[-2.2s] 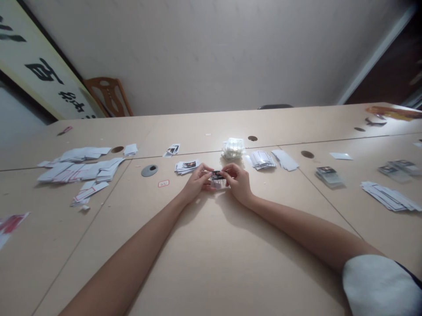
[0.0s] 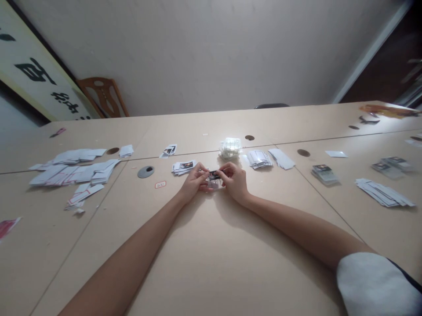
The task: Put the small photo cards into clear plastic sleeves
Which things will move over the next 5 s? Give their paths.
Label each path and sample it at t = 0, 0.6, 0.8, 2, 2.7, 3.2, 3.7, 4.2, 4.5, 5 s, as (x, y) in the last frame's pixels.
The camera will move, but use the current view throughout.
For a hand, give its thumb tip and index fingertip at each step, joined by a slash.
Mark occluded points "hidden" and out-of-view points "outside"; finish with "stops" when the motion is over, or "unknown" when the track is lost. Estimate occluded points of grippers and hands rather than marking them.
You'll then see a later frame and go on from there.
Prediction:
left hand: (212, 172)/(206, 174) (212, 173)/(206, 174) (212, 173)/(206, 174) (211, 172)/(206, 174) (210, 172)/(204, 173) (214, 176)/(206, 173) (215, 178)/(206, 172) stops
right hand: (218, 170)/(221, 173) (218, 170)/(220, 174) (218, 171)/(220, 174) (221, 173)/(220, 175) (223, 171)/(226, 172) (224, 171)/(227, 172) (220, 172)/(224, 174) (220, 174)/(222, 177) (220, 175)/(222, 179) (218, 178)/(220, 183)

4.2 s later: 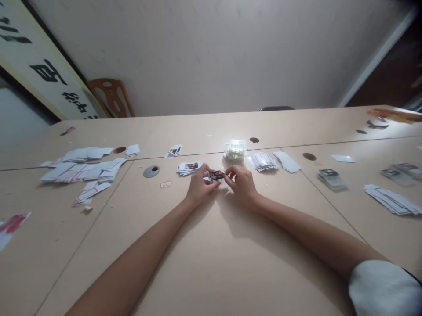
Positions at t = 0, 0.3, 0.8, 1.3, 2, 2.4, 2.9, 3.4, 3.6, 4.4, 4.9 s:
dark photo card: (217, 176) (216, 176) (215, 177) (214, 177) (214, 178) (214, 179) (214, 182) (214, 180) (214, 180) (230, 181) (231, 182)
clear plastic sleeve: (216, 179) (215, 179) (214, 179) (214, 175) (217, 175) (218, 175) (219, 176) (218, 175) (218, 175) (231, 187) (232, 188)
left hand: (222, 182)/(213, 175) (222, 181)/(214, 175) (220, 181)/(216, 176) (217, 182)/(214, 172) (216, 182)/(216, 171) (216, 182)/(217, 170) (216, 182)/(217, 170) (215, 181)/(217, 169) (215, 182)/(217, 169) (235, 190)/(223, 180) (228, 184)/(223, 183)
right hand: (225, 175)/(227, 178) (226, 176)/(227, 180) (223, 179)/(225, 184) (220, 182)/(222, 187) (219, 185)/(220, 189) (220, 187)/(220, 191) (219, 189)/(220, 194) (219, 189)/(221, 194) (219, 189)/(222, 194) (240, 176)/(241, 179) (240, 176)/(240, 181)

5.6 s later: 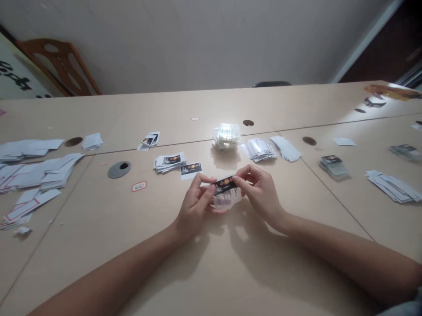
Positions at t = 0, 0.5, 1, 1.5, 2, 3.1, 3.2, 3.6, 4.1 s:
dark photo card: (225, 185) (222, 185) (215, 185) (212, 187) (215, 195) (228, 186) (229, 184) (223, 182) (230, 183)
clear plastic sleeve: (227, 194) (223, 193) (215, 190) (214, 183) (213, 184) (216, 184) (217, 184) (221, 187) (222, 187)
left hand: (219, 186)/(214, 184) (229, 197)/(212, 185) (222, 193)/(211, 184) (215, 193)/(210, 183) (213, 189)/(208, 182) (225, 193)/(209, 182) stops
right hand: (233, 177)/(238, 182) (234, 178)/(238, 183) (228, 186)/(232, 192) (223, 194)/(229, 205) (224, 194)/(236, 203) (214, 191)/(238, 186) (214, 189)/(239, 184) (217, 189)/(237, 181) (222, 184)/(240, 181)

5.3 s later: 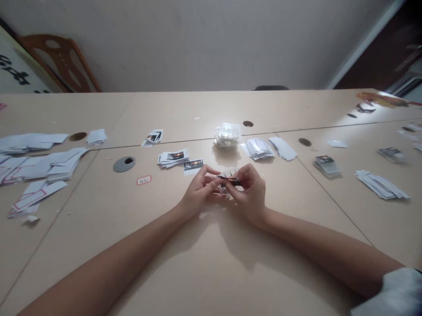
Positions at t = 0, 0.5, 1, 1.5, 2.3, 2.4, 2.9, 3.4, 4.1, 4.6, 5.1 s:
right hand: (226, 181)/(240, 183) (225, 181)/(240, 182) (226, 181)/(239, 182) (226, 181)/(239, 182) (225, 179)/(238, 179) (225, 179)/(238, 178) (226, 179)/(238, 178) (229, 174)/(238, 178) (232, 171)/(238, 177) (233, 169)/(237, 174) (233, 168)/(237, 173)

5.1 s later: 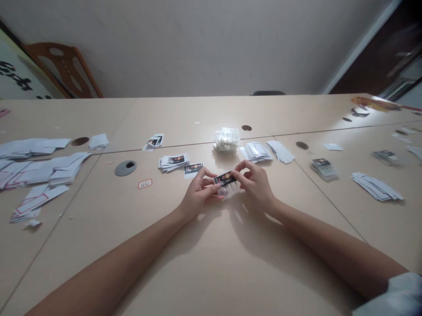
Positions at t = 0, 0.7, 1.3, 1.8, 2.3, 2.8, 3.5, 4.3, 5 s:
dark photo card: (225, 179) (225, 179) (225, 179) (220, 175) (220, 172) (227, 176) (318, 160) stops
clear plastic sleeve: (227, 186) (227, 187) (227, 188) (222, 183) (224, 180) (231, 184) (321, 165) (325, 166) (325, 166)
dark photo card: (193, 170) (193, 170) (193, 170) (193, 170) (193, 170) (193, 170) (193, 170) (203, 175) (211, 179)
left hand: (224, 184)/(214, 180) (225, 185)/(214, 181) (224, 183)/(215, 180) (221, 182)/(210, 175) (219, 180)/(208, 171) (223, 186)/(219, 172) (230, 196)/(227, 186) (205, 181)/(208, 171) (210, 185)/(215, 176)
right hand: (233, 171)/(237, 176) (232, 172)/(237, 177) (234, 170)/(238, 171) (230, 175)/(233, 170) (219, 187)/(229, 165) (224, 190)/(240, 163) (313, 162)/(334, 155) unknown

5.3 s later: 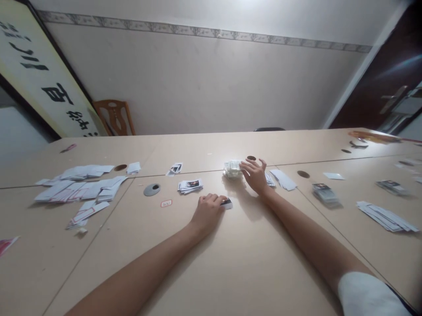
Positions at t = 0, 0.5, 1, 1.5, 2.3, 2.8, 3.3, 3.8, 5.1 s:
dark photo card: (226, 204) (224, 202) (235, 212) (232, 209) (232, 209) (232, 207) (222, 193) (220, 193) (223, 190)
clear plastic sleeve: (233, 167) (234, 184) (230, 188) (234, 193) (223, 192) (216, 186) stops
left hand: (222, 206)/(227, 202) (222, 204)/(226, 200) (232, 215)/(235, 213) (225, 203)/(226, 199) (222, 202)/(225, 194) (230, 211)/(232, 205) (221, 196)/(221, 190) (220, 198)/(221, 191) (223, 198)/(224, 195)
right hand: (243, 168)/(238, 167) (238, 179)/(235, 181) (231, 184)/(232, 183) (232, 187)/(232, 181) (231, 186)/(234, 177) (235, 184)/(235, 185) (229, 190)/(229, 192) (226, 192)/(225, 194) (228, 194)/(227, 198)

